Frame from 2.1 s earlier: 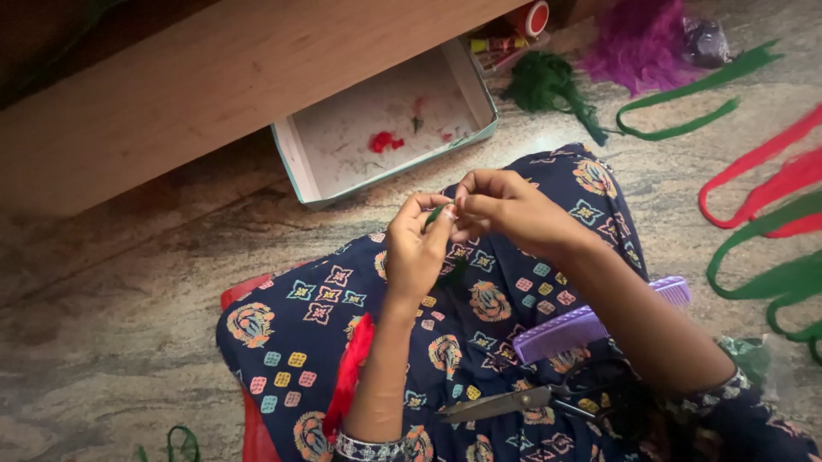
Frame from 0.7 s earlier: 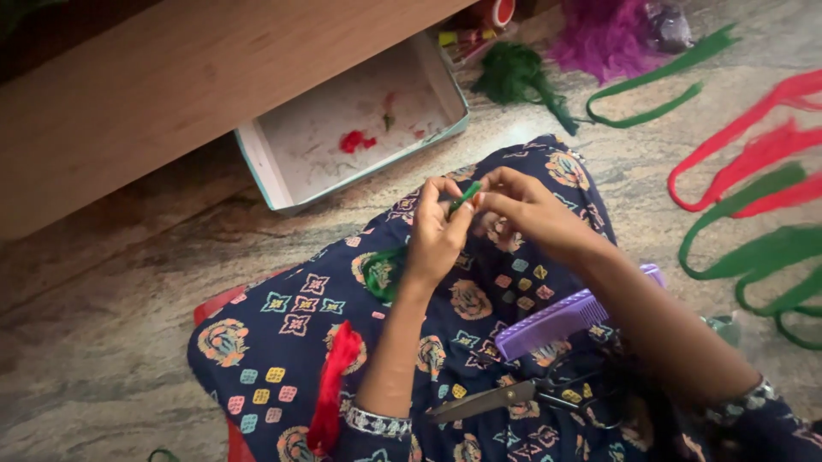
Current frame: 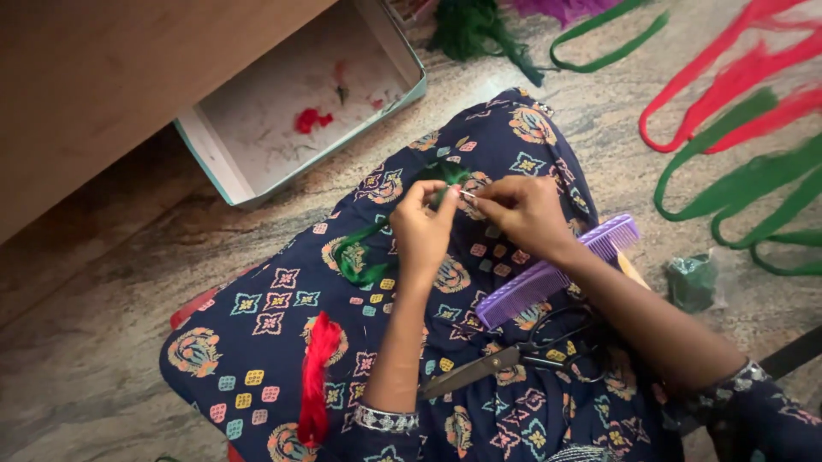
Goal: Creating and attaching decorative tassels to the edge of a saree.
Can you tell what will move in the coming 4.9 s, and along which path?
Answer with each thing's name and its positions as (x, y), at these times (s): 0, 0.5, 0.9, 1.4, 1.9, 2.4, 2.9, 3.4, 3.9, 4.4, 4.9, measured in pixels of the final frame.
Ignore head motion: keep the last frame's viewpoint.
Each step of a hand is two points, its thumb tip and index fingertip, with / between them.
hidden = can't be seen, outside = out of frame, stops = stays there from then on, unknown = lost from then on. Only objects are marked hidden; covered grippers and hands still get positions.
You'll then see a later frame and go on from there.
green silk thread bundle: (430, 186) (425, 186) (425, 184) (445, 174) (496, 153) (475, 150) (467, 115) (456, 129) (468, 113) (496, 106) (548, 59)
purple plastic comb: (556, 272) (556, 272) (556, 272) (556, 272) (556, 272) (556, 272) (556, 272) (556, 272) (556, 272) (556, 272) (537, 248)
sewing needle: (467, 195) (457, 182) (453, 176) (458, 163) (517, 131) (544, 91) (488, 95) (474, 87) (478, 51) hidden hidden
left hand: (456, 187)/(447, 187) (448, 195)/(451, 198) (443, 216)/(447, 215) (451, 255)/(458, 256) (467, 279)/(471, 284) (403, 221)/(401, 213) (448, 107)/(455, 90) (457, 95)/(461, 95) (448, 95)/(446, 90) (503, 25)/(519, 5) (535, 47)/(551, 48)
right hand: (478, 202)/(480, 195) (474, 193)/(467, 178) (468, 180)/(464, 176) (471, 168)/(470, 164) (528, 135)/(531, 133) (555, 97)/(561, 97) (500, 112)/(507, 96) (489, 89)/(493, 81) (496, 60)/(502, 59) (543, 158)/(555, 140) (576, 251)/(572, 241)

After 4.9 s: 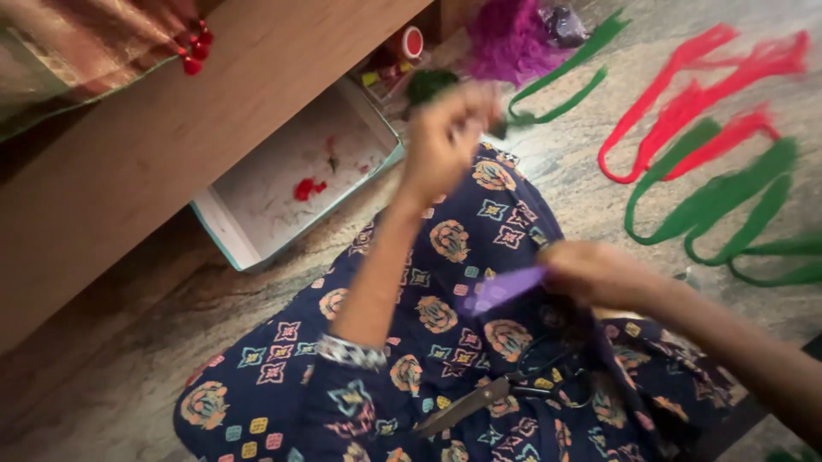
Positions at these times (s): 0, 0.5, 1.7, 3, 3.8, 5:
green silk thread bundle: (493, 126) (497, 199) (478, 216) (472, 206) (464, 216) (502, 171)
purple plastic comb: (520, 285) (530, 146) (563, 134) (458, 270) (486, 161) (633, 137)
left hand: (481, 118)/(494, 117) (476, 245)/(485, 241) (431, 285)/(440, 280) (435, 277)/(440, 269) (426, 275)/(433, 269) (514, 192)/(514, 182)
right hand: (558, 282)/(551, 274) (545, 179)/(551, 176) (584, 129)/(573, 121) (507, 259)/(450, 255) (519, 212)/(492, 166) (618, 134)/(636, 88)

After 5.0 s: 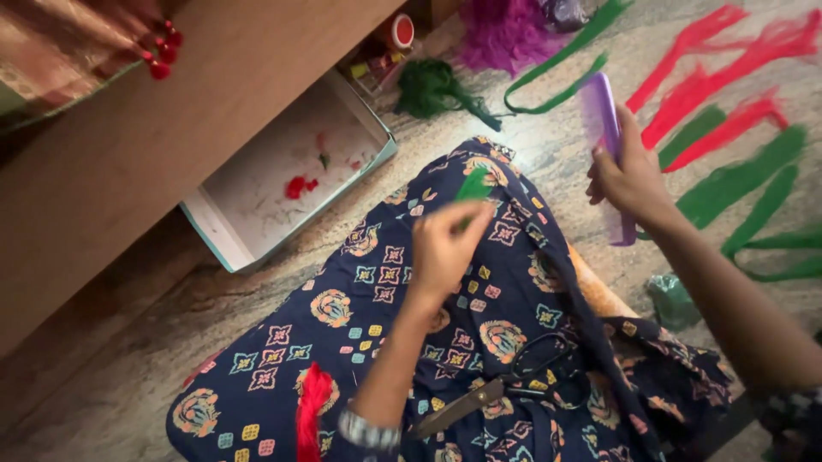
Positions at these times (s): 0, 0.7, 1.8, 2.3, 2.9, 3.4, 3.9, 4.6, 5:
green silk thread bundle: (474, 190) (492, 199) (450, 227) (440, 236) (430, 242) (458, 207) (485, 120) (483, 224) (470, 228)
purple plastic comb: (609, 154) (534, 180) (514, 185) (521, 157) (473, 206) (612, 155) (624, 187) (543, 142) (519, 129)
left hand: (486, 211)/(487, 200) (478, 226)/(485, 222) (403, 270)/(411, 268) (388, 277)/(393, 268) (388, 283)/(392, 276) (447, 206)/(457, 193) (459, 98)/(469, 94) (444, 260)/(452, 259) (422, 272)/(429, 271)
right hand: (596, 148)/(614, 102) (548, 216)/(548, 201) (531, 202)/(519, 184) (524, 196)/(516, 165) (510, 225)/(497, 202) (609, 161)/(606, 151) (620, 195)/(622, 181) (550, 181)/(556, 177) (536, 173)/(533, 166)

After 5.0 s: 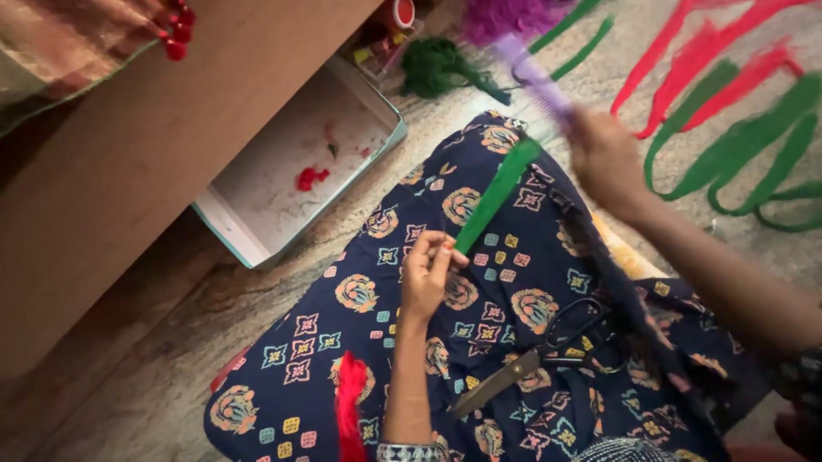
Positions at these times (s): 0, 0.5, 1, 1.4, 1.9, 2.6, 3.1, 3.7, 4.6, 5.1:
green silk thread bundle: (496, 195) (480, 203) (473, 199) (463, 195) (453, 193) (469, 175) (529, 61) (491, 172) (473, 194) (470, 201)
purple plastic comb: (542, 87) (483, 196) (471, 217) (462, 237) (462, 240) (633, 119) (663, 163) (549, 185) (530, 114) (534, 177)
sewing needle: hidden (429, 242) (414, 248) (414, 254) (413, 251) (437, 198) hidden hidden (430, 238) hidden
left hand: (449, 244)/(455, 243) (431, 260)/(436, 248) (413, 258)/(412, 251) (412, 261)/(411, 253) (413, 259)/(411, 255) (441, 211)/(451, 190) outside (462, 219)/(472, 213) (431, 252)/(432, 239) (429, 258)/(422, 238)
right hand: (563, 133)/(559, 125) (536, 184)/(516, 174) (535, 231)/(505, 211) (534, 222)/(517, 210) (532, 223)/(508, 208) (674, 104)/(636, 113) (663, 157)/(655, 163) (549, 214)/(533, 180) (545, 129)/(545, 126) (532, 161)/(529, 163)

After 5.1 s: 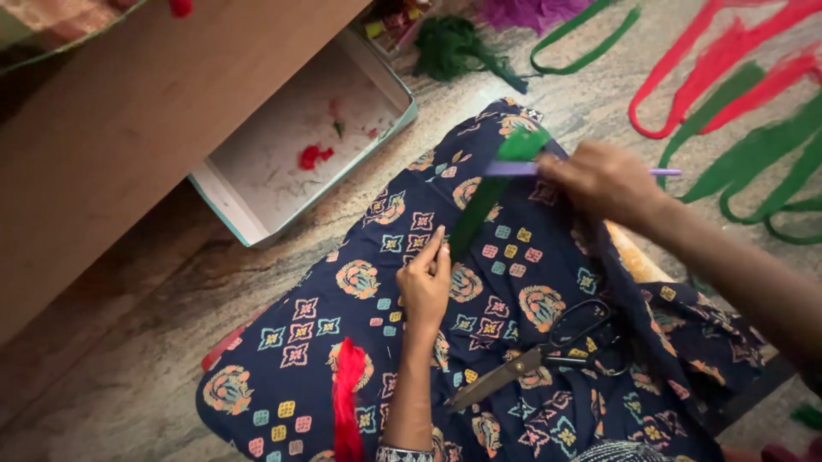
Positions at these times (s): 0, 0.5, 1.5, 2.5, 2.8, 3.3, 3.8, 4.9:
green silk thread bundle: (488, 190) (471, 201) (407, 203) (387, 93) (399, 92) (364, 146) (317, 115) (313, 140)
purple plastic comb: (565, 169) (522, 278) stops
sewing needle: hidden hidden (358, 64) outside outside (292, 78) (262, 54) (253, 67)
green and gold silk saree: (58, 26) (58, 26) (58, 26) (58, 26) (58, 26) outside outside outside
left hand: (442, 245)/(436, 225) (425, 208)/(432, 197) (384, 161)/(385, 161) (420, 205)/(422, 203) (303, 148)/(301, 141) (247, 52)/(250, 46) (234, 50)/(231, 39) (220, 57)/(228, 61)
right hand: (555, 153)/(552, 155) (488, 218)/(476, 209) (364, 108)/(359, 112) outside outside (321, 106)/(314, 102) (279, 66)/(274, 58) (264, 76)/(256, 69)

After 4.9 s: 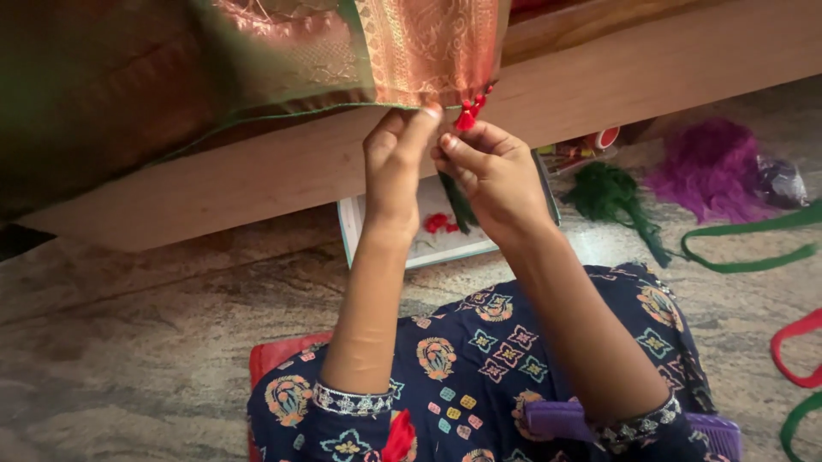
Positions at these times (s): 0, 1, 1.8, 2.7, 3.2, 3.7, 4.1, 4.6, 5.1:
green silk thread bundle: (456, 203) (477, 204) (454, 190) (451, 186) (461, 218) (476, 171) (507, 186) (482, 208) (480, 205)
green and gold silk saree: (270, 67) (264, 61) (272, 60) (239, 76) (236, 79) (218, 79) (221, 75) (209, 91) (126, 141)
left hand: (429, 112)/(432, 117) (438, 111)/(440, 108) (445, 110)/(444, 117) (453, 88)/(475, 98) (438, 75)/(463, 112) (495, 137)/(486, 96) (490, 107)/(499, 90) (473, 103)/(494, 87) (461, 103)/(479, 81)
right hand: (450, 138)/(447, 131) (463, 144)/(463, 134) (458, 134)/(465, 116) (469, 114)/(464, 102) (486, 110)/(469, 115) (509, 127)/(497, 123) (499, 77)/(480, 76) (498, 42)/(478, 51) (480, 31)/(472, 42)

